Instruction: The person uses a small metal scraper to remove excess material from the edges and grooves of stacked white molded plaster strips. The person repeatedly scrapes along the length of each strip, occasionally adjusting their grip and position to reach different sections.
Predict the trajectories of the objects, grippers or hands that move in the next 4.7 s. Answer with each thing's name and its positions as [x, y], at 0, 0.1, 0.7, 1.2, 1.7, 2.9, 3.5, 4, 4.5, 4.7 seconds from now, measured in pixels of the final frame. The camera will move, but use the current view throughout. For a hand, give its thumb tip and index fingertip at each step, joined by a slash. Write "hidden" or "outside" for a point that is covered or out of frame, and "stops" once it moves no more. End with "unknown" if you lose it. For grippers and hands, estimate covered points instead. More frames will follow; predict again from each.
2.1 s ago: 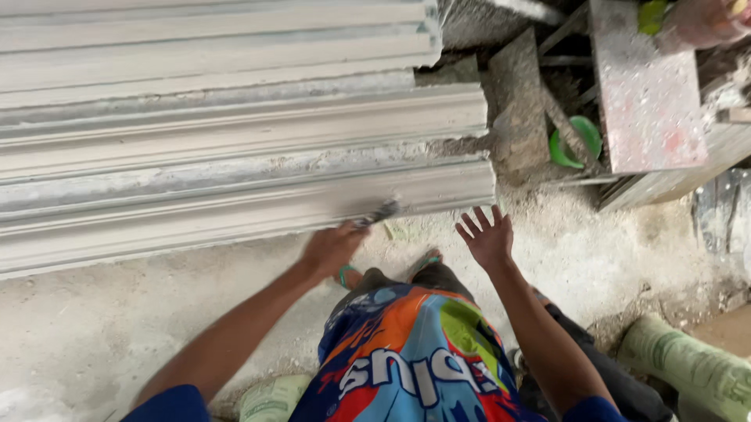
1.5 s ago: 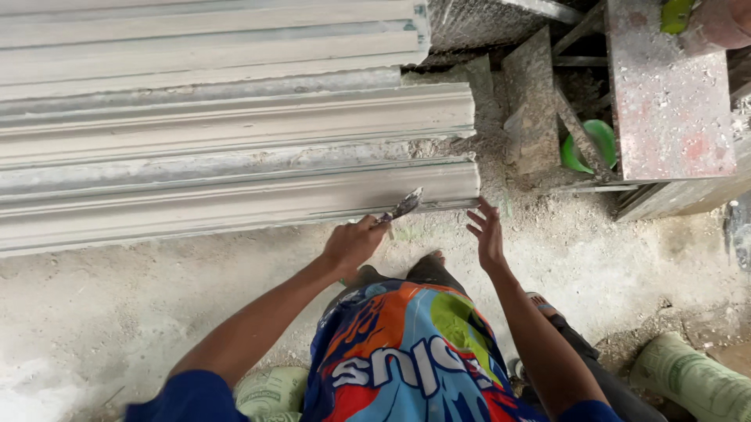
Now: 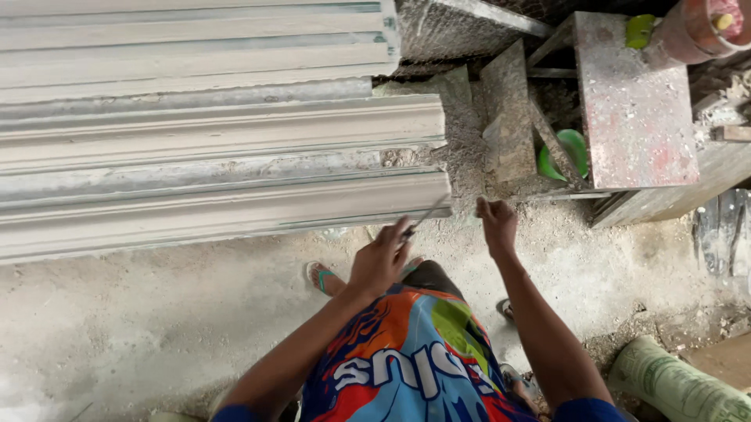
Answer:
small metal scraper: [415, 226] [391, 225] [304, 241] [289, 233] [292, 231] [105, 251] outside outside outside outside
left hand: [407, 246]/[407, 215] [385, 250]/[382, 223] [354, 254]/[313, 246] [325, 245]/[300, 236] [327, 245]/[305, 237] [151, 264]/[123, 254] outside outside outside outside
right hand: [480, 197]/[481, 205] [484, 188]/[477, 196] [451, 191]/[435, 216] [443, 195]/[436, 222] [469, 192]/[461, 186] [211, 234]/[178, 215] [189, 233]/[161, 218] outside outside outside

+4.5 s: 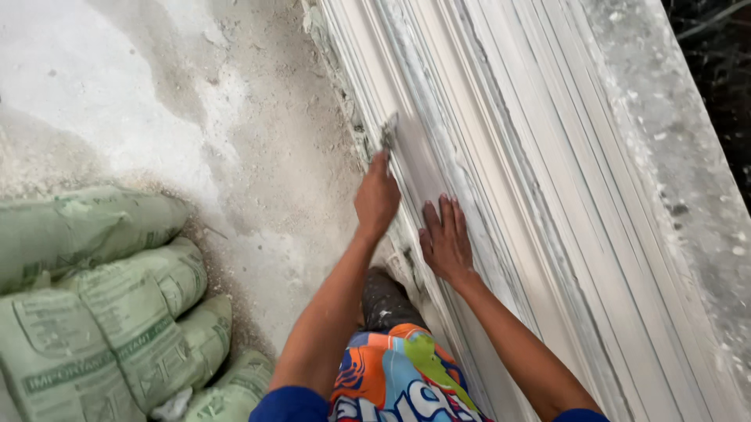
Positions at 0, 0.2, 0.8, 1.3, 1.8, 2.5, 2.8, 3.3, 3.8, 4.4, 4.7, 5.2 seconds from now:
small metal scraper: [387, 137] [367, 77] outside outside outside outside outside outside outside outside outside outside
left hand: [390, 175]/[385, 152] [369, 116]/[366, 92] outside outside outside outside outside outside outside outside outside outside
right hand: [421, 229]/[427, 202] [399, 152]/[409, 124] [342, 20]/outside outside outside outside outside outside outside outside outside outside

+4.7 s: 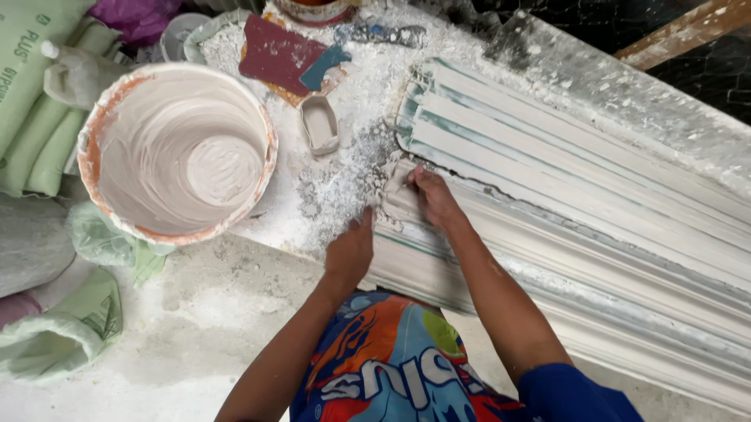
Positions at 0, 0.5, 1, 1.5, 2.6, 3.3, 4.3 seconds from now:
small metal scraper: [371, 209] [390, 200] [386, 187] [389, 197] [395, 179] [393, 159] [428, 216]
left hand: [363, 240]/[367, 210] [380, 229]/[379, 214] [379, 211]/[380, 201] [373, 224]/[378, 203] [380, 205]/[389, 181] [378, 179]/[379, 174] [430, 213]/[402, 218]
right hand: [417, 166]/[409, 176] [424, 181]/[421, 176] [426, 184]/[419, 177] [418, 174]/[421, 175] [419, 171]/[424, 179] [422, 177]/[422, 179] [478, 222]/[473, 199]

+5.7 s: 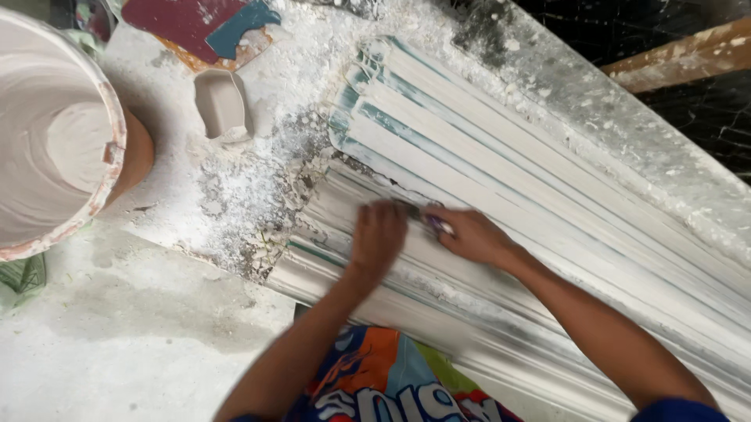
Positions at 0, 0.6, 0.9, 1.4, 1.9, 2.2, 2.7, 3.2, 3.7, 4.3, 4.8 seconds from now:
small metal scraper: [424, 217] [411, 200] [435, 226] [436, 226] [517, 267] [599, 316] [670, 359] outside outside outside outside
left hand: [397, 216]/[396, 213] [392, 219]/[375, 184] [415, 242]/[419, 230] [414, 206]/[438, 221] [507, 252]/[514, 256] [588, 307]/[599, 305] [665, 358]/[665, 353] outside outside outside outside
right hand: [441, 236]/[421, 212] [412, 233]/[419, 200] [443, 309]/[453, 285] [562, 346]/[585, 344] [562, 347]/[591, 345] [562, 354]/[595, 350] [663, 417]/[700, 421] outside/[723, 421] outside outside outside

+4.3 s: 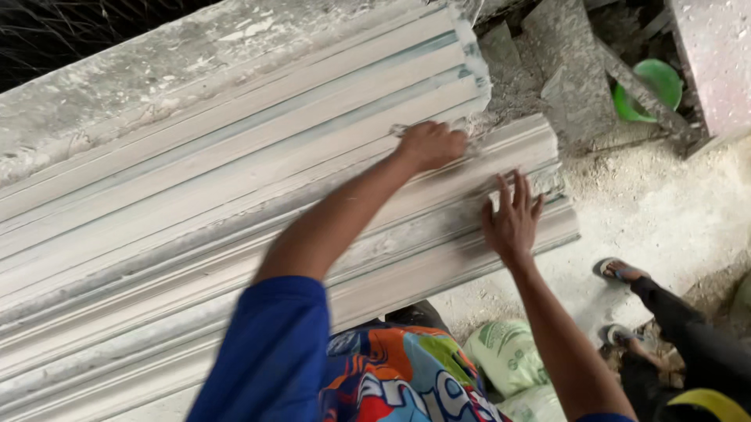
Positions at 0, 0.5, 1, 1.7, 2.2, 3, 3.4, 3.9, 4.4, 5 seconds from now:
small metal scraper: [465, 148] [505, 132] [468, 143] [430, 158] [538, 117] [382, 246] [364, 245] [455, 199] [430, 212] [470, 208]
left hand: [455, 145]/[451, 147] [491, 127]/[490, 128] [450, 141]/[454, 139] [416, 168]/[415, 161] [529, 116]/[524, 118] [386, 270]/[373, 246] [352, 285]/[359, 261] [447, 233]/[453, 220] [417, 245]/[423, 230] [460, 240]/[455, 243]
right hand: [488, 202]/[498, 174] [487, 200]/[502, 169] [487, 196]/[501, 167] [517, 185]/[530, 160] [539, 173]/[557, 149] [537, 173]/[550, 152] [504, 238]/[540, 208] [491, 243]/[531, 210] [494, 245]/[534, 213] [548, 179]/[556, 154]

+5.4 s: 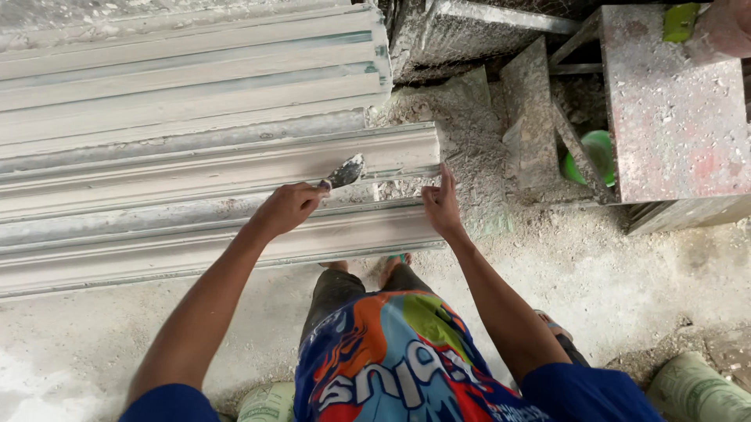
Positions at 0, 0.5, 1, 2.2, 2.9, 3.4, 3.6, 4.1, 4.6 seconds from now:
small metal scraper: [339, 177] [418, 167] [356, 184] [231, 212] [266, 191] [250, 194] [200, 203] [127, 213] [63, 223]
left hand: [319, 196]/[323, 202] [399, 188]/[403, 190] [342, 218]/[342, 191] [272, 230]/[238, 217] [317, 191]/[281, 192] [284, 187]/[264, 191] [238, 206]/[211, 202] [163, 221]/[140, 213] [106, 229]/[80, 221]
right hand: [422, 188]/[440, 163] [429, 184]/[441, 161] [446, 181]/[444, 174] [338, 154]/[327, 141] [307, 181]/[284, 170] [298, 182]/[277, 172] [298, 181]/[277, 173] [293, 184]/[273, 175] [149, 203]/[123, 188]

